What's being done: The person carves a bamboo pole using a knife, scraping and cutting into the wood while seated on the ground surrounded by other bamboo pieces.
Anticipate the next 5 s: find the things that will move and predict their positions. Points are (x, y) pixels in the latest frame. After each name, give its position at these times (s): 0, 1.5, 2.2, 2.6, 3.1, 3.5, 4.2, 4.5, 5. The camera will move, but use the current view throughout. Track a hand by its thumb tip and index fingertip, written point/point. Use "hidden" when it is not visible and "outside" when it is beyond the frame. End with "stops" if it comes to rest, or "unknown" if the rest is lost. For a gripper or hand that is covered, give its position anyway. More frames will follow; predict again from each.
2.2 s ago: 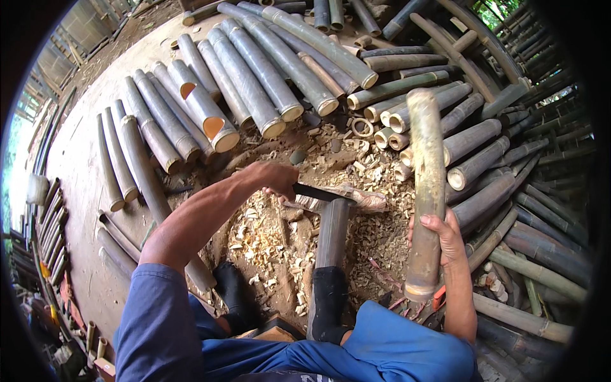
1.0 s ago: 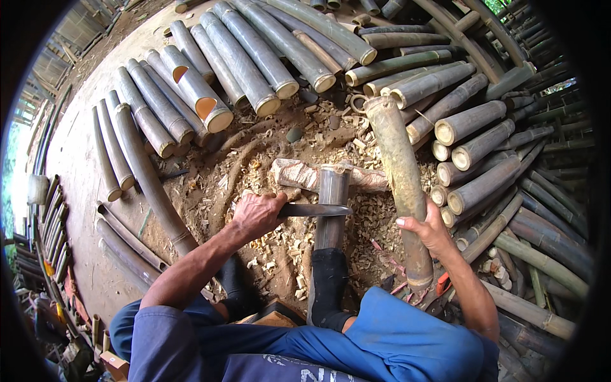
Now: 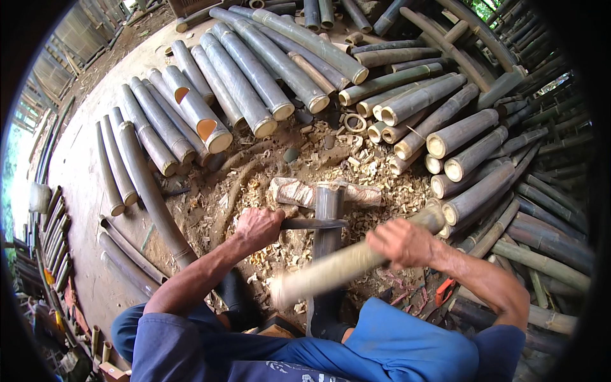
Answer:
large knife with dark handle: (300, 223) (300, 216) (302, 212) (301, 212) (296, 143) (311, 184) stops
pale bamboo mallet: (358, 258) (371, 216) (362, 235) (359, 244) (413, 160) (410, 184) (404, 189) (402, 190) (399, 192)
left hand: (276, 222)/(273, 222) (277, 212)/(275, 211) (276, 212)/(274, 210) (278, 210)/(275, 207) (291, 165)/(284, 167) (306, 185)/(280, 184) (306, 185)/(281, 185) (302, 185)/(278, 183) (300, 184)/(279, 184)
right hand: (384, 245)/(375, 231) (387, 229)/(384, 210) (378, 237)/(373, 224) (382, 242)/(370, 225) (406, 213)/(423, 177) (403, 218)/(411, 190) (397, 225)/(405, 193) (395, 227)/(403, 194) (392, 229)/(401, 197)

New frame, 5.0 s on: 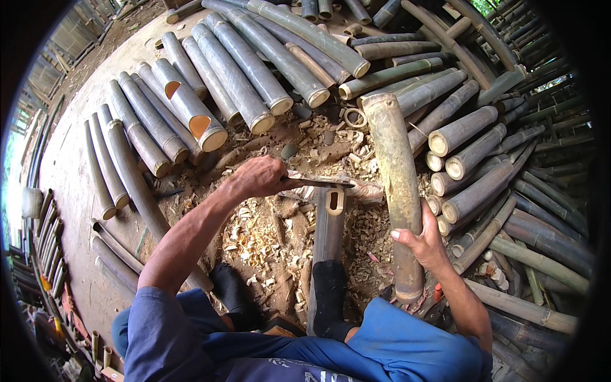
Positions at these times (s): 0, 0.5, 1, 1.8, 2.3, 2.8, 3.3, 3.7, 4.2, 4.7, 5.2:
large knife with dark handle: (306, 182) (306, 183) (309, 181) (306, 184) (304, 182) (302, 184) (302, 184) (305, 185) (309, 187) (309, 209) (297, 220)
pale bamboo mallet: (402, 194) (401, 194) (409, 182) (369, 207) (376, 193) (378, 175) (389, 154) (375, 176) (367, 181) (401, 192) (366, 205)
left hand: (297, 183)/(275, 183) (298, 184)/(274, 184) (299, 185)/(276, 182) (302, 189)/(276, 187) (298, 189)/(274, 186) (297, 189)/(276, 186) (297, 191)/(276, 187) (298, 192)/(273, 188) (300, 194)/(279, 195) (289, 212)/(283, 199) (271, 217)/(267, 219)
right hand: (396, 232)/(404, 198) (396, 233)/(405, 197) (403, 232)/(413, 186) (374, 239)/(387, 204) (373, 221)/(386, 191) (381, 206)/(394, 169) (389, 192)/(400, 153) (388, 211)/(387, 180) (371, 218)/(380, 181) (396, 220)/(401, 191) (380, 244)/(386, 205)

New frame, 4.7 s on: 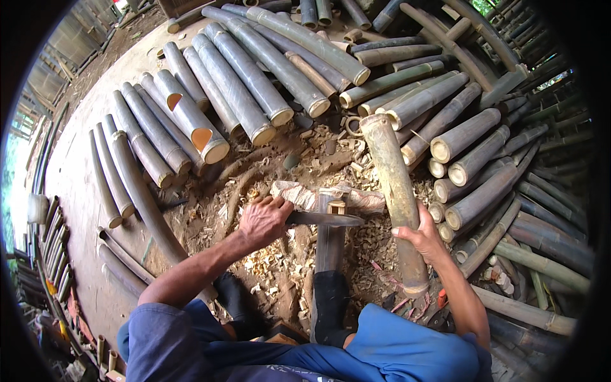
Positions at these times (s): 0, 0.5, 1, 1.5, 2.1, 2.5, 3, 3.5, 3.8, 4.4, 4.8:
large knife with dark handle: (310, 219) (299, 229) (302, 227) (300, 224) (298, 223) (299, 221) (297, 215) (296, 159) (298, 197) stops
pale bamboo mallet: (401, 201) (367, 214) (363, 254) (360, 253) (359, 241) (344, 272) (365, 215) (348, 262) (397, 198) (367, 202) (361, 191)
left hand: (291, 222)/(285, 209) (273, 227)/(269, 228) (275, 224)/(271, 224) (274, 222)/(271, 221) (272, 222)/(270, 217) (272, 219)/(270, 215) (276, 211)/(274, 204) (288, 179)/(277, 184) (289, 202)/(270, 198) (287, 203)/(264, 200) (285, 203)/(267, 199)
right hand: (396, 230)/(402, 199) (380, 253)/(387, 214) (382, 246)/(373, 226) (380, 256)/(371, 234) (379, 248)/(370, 222) (366, 255)/(359, 241) (387, 221)/(376, 199) (373, 287)/(373, 251) (390, 238)/(402, 204) (369, 235)/(384, 188) (359, 222)/(378, 171)

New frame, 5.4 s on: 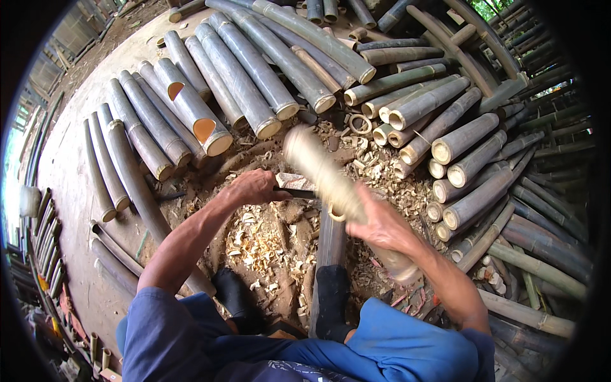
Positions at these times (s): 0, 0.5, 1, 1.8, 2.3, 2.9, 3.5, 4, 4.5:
large knife with dark handle: (297, 193) (311, 208) (314, 193) (313, 194) (309, 196) (300, 217) (289, 220) (294, 217) (288, 206)
pale bamboo mallet: (351, 205) (392, 192) (387, 212) (390, 217) (391, 220) (401, 215) (363, 227) (355, 234) (355, 229)
left hand: (288, 200)/(267, 196) (302, 214)/(282, 213) (307, 201)/(284, 199) (306, 204)/(284, 199) (303, 205)/(275, 204) (283, 222)/(280, 206) (265, 218)/(261, 217) (268, 216)/(264, 214) (269, 208)/(264, 214)
right hand: (352, 222)/(363, 178) (388, 212)/(398, 174) (387, 235)/(400, 187) (380, 234)/(401, 193) (381, 234)/(406, 199) (395, 236)/(399, 211) (381, 233)/(365, 211) (370, 232)/(357, 212) (366, 231)/(353, 213)

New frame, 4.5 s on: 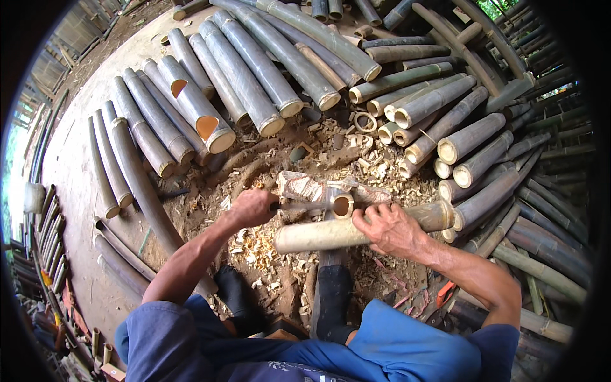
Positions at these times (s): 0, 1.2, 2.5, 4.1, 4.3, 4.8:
large knife with dark handle: (293, 205) (314, 217) (308, 192) (313, 219) (319, 216) (320, 215)
pale bamboo mallet: (361, 230) (367, 250) (419, 189) (393, 233) (420, 248) (413, 245)
left hand: (274, 207)/(269, 212) (287, 215)/(284, 213) (299, 199)/(279, 193) (295, 220)/(290, 214) (292, 214)/(288, 212) (293, 213)/(290, 209)
right hand: (372, 232)/(358, 214) (388, 242)/(377, 225) (407, 218)/(421, 190) (408, 261)/(418, 224) (429, 267)/(425, 233) (429, 259)/(422, 229)

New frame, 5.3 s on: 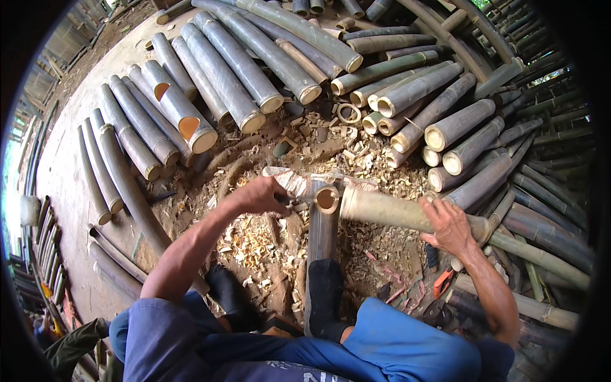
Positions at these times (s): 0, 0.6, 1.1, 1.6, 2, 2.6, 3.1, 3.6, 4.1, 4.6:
large knife with dark handle: (298, 201) (304, 192) (305, 191) (304, 205) (305, 205) (234, 177) (250, 174) (224, 183) stops
pale bamboo mallet: (412, 215) (399, 229) (408, 220) (395, 238) (410, 228) (395, 233) (467, 198) (476, 176) stops
left hand: (289, 207)/(282, 203) (295, 199)/(279, 195) (298, 197)/(277, 200) (282, 215)/(290, 188) (285, 211)/(289, 191) (223, 196)/(211, 174) (252, 190)/(249, 164) (276, 190)/(268, 161) (286, 193)/(277, 163) (265, 183)/(255, 162)
right hand: (424, 236)/(423, 201) (400, 252)/(410, 221) (401, 247)/(413, 217) (410, 256)/(411, 222) (415, 253)/(422, 218) (383, 245)/(397, 230) (459, 191)/(475, 193) (378, 266)/(404, 246) (377, 259)/(401, 242) (376, 255)/(392, 239)

